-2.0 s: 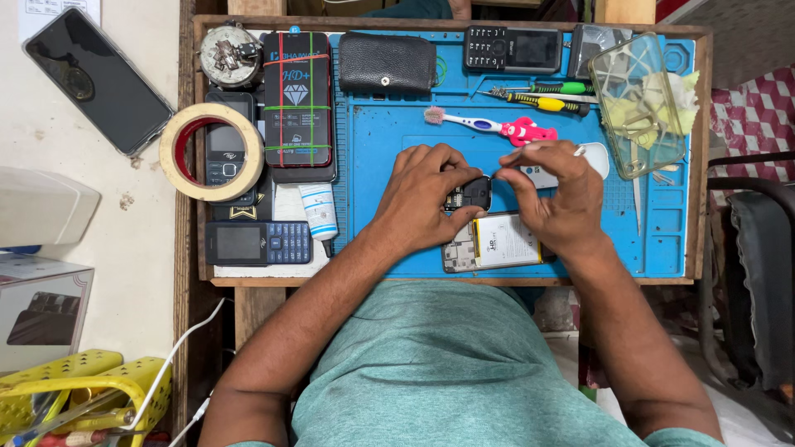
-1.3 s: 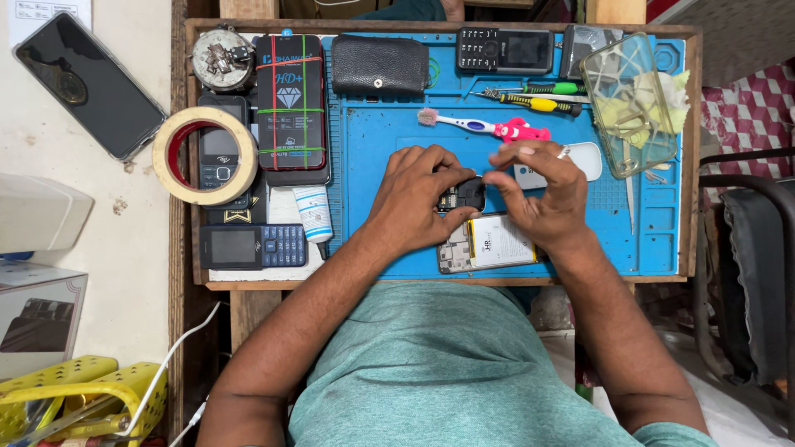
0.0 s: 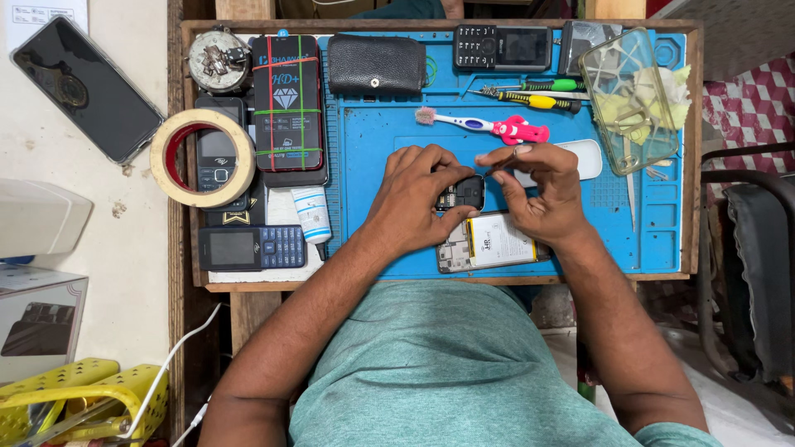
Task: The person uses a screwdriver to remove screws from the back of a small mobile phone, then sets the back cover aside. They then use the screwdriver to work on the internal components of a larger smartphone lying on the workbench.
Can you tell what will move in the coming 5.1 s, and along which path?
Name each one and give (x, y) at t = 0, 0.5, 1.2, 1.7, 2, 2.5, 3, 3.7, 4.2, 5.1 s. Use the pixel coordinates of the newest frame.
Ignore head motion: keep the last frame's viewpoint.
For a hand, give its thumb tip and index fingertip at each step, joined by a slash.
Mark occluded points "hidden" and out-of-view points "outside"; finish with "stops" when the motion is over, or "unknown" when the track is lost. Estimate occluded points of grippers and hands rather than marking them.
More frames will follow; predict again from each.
copper precision screwdriver: (503, 163) (498, 167) (499, 164) (497, 180) (493, 174) (495, 171) (497, 168) (493, 164) (499, 161) (492, 160)
right hand: (495, 176)/(521, 153) (480, 184)/(513, 156) (482, 176)/(513, 157) (483, 185)/(513, 158) (477, 179)/(518, 150) (493, 184)/(518, 162) (486, 183)/(510, 160) (476, 171)/(512, 155) (485, 173)/(513, 149) (474, 171)/(507, 148)

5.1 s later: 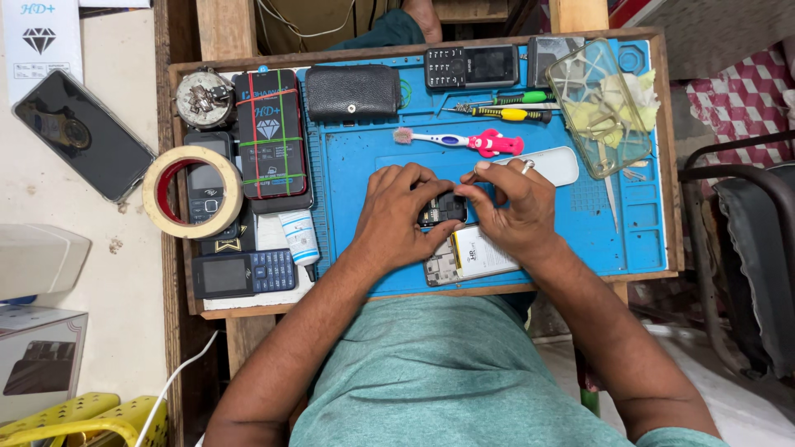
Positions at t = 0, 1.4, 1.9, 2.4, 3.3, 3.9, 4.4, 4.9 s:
copper precision screwdriver: (471, 178) (583, 141) (558, 151) (539, 162) (533, 174) (537, 176) (531, 179) (510, 191)
small phone with open back: (432, 210) (402, 198) stops
left hand: (458, 232)/(450, 187) (470, 202)/(470, 197) (501, 206)/(497, 196) (493, 204)/(494, 190) (491, 204)/(483, 190) (488, 206)/(486, 192) (487, 211)/(479, 203) (473, 223)/(472, 213)
right hand: (457, 189)/(483, 166) (589, 145)/(616, 112) (568, 155)/(584, 123) (547, 163)/(569, 135) (525, 180)/(577, 151) (529, 181)/(583, 152) (516, 192)/(572, 160) (497, 201)/(547, 171)

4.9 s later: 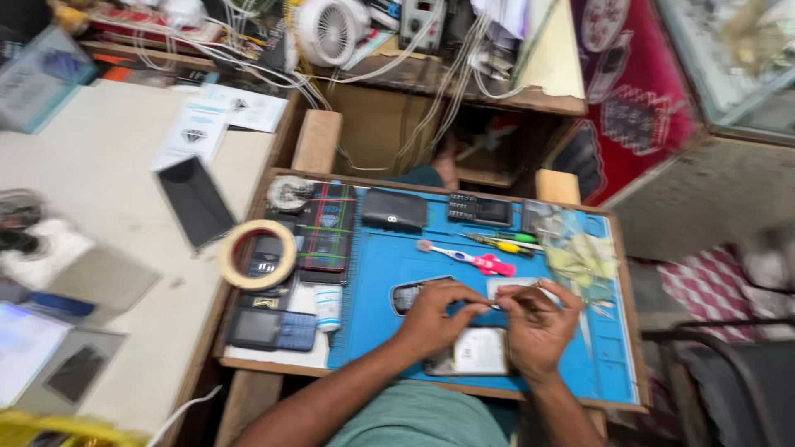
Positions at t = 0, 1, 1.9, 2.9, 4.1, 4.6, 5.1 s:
copper precision screwdriver: (518, 293) (521, 291) (513, 295) (537, 287) (556, 276) (541, 287) (545, 290)
left hand: (487, 313)/(487, 306) (492, 312)/(492, 305) (492, 314)/(487, 307) (495, 312)/(493, 288) (498, 308)/(498, 283) (503, 303)/(499, 291) (501, 302)/(496, 296)
right hand: (507, 301)/(546, 281) (501, 305)/(543, 281) (500, 307)/(534, 282) (520, 294)/(562, 273) (541, 284)/(588, 270) (524, 294)/(571, 277) (523, 298)/(574, 282)

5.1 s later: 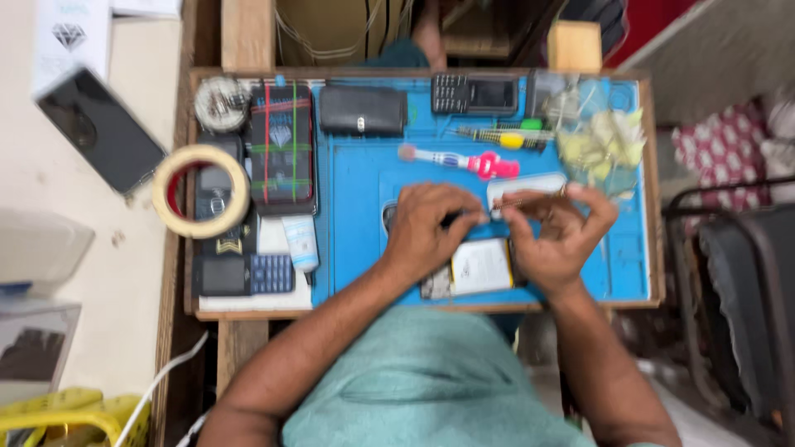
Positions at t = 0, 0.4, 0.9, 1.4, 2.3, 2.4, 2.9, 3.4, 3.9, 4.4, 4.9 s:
copper precision screwdriver: (532, 201) (526, 205) (515, 209) (513, 212) (514, 207) (511, 209) (496, 213) (491, 215) (488, 215) stops
small phone with open back: (417, 217) (417, 217) (417, 217) (417, 217) (433, 224) (434, 223) (433, 222) stops
left hand: (480, 222)/(475, 214) (481, 227)/(477, 218) (476, 232)/(475, 225) (477, 234)/(476, 224) (453, 254)/(447, 195) (449, 252)/(446, 195) (446, 243)/(443, 202) (447, 245)/(443, 201) (445, 245)/(443, 205) (452, 251)/(457, 221) (457, 260)/(458, 232)
right hand: (506, 212)/(568, 189) (502, 218)/(561, 195) (491, 220)/(547, 201) (491, 221)/(544, 199) (499, 220)/(541, 199) (493, 220)/(535, 197) (483, 225)/(520, 199) (477, 227)/(509, 207) (475, 228)/(506, 204) (473, 225)/(506, 199) (469, 228)/(499, 205)

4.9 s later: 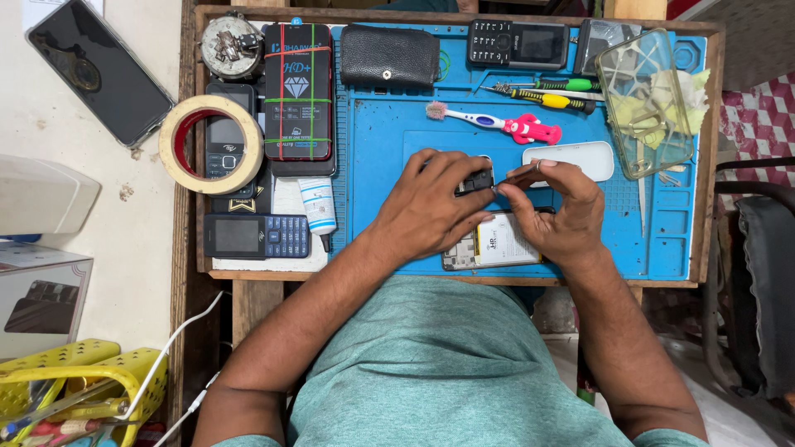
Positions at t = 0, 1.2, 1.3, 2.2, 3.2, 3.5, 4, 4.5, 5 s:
copper precision screwdriver: (522, 175) (532, 167) (530, 165) (525, 186) (525, 186) (519, 189) (511, 192) (506, 196) (525, 190)
left hand: (487, 224)/(490, 194) (478, 233)/(474, 203) (481, 228)/(474, 203) (482, 205)/(477, 192) (479, 201)/(481, 188) (476, 204)/(478, 193) (473, 204)/(476, 193) (470, 212)/(470, 199) (482, 214)/(485, 191)
right hand: (502, 190)/(543, 167) (510, 180)/(556, 153) (510, 179)/(558, 152) (505, 194)/(559, 181) (500, 200)/(549, 185) (498, 201)/(540, 190) (494, 203)/(538, 191) (492, 203)/(538, 190) (505, 200)/(558, 180)

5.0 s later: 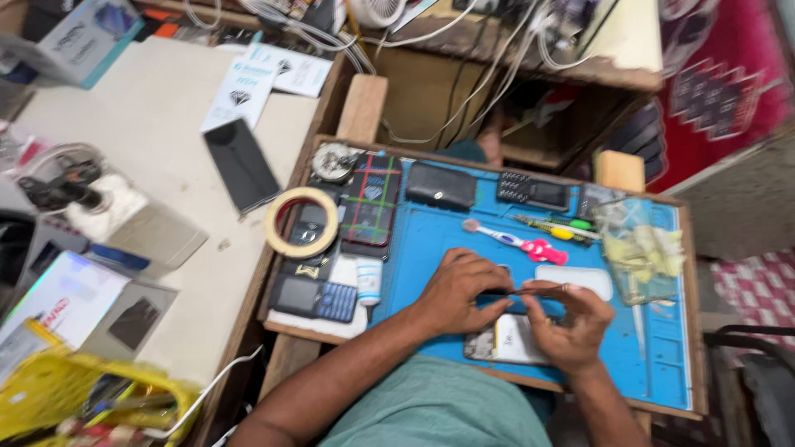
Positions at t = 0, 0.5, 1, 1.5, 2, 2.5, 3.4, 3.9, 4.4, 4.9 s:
copper precision screwdriver: (542, 291) (547, 287) (541, 288) (537, 291) (536, 290) (539, 279) (533, 281) (532, 281) (530, 282) (525, 285)
left hand: (506, 306)/(509, 287) (510, 301)/(505, 288) (508, 299)/(501, 287) (505, 301)/(499, 287) (508, 302)/(501, 288) (495, 305)/(501, 270) (492, 305)/(496, 278) (492, 304)/(495, 278) (493, 301)/(505, 282) (490, 303)/(509, 287)
right hand: (525, 299)/(569, 284) (529, 293)/(577, 283) (524, 296)/(569, 286) (521, 296)/(561, 289) (520, 296)/(559, 290) (526, 287)/(562, 270) (521, 290)/(555, 272) (522, 290)/(555, 273) (520, 293)/(552, 276) (514, 294)/(543, 276)

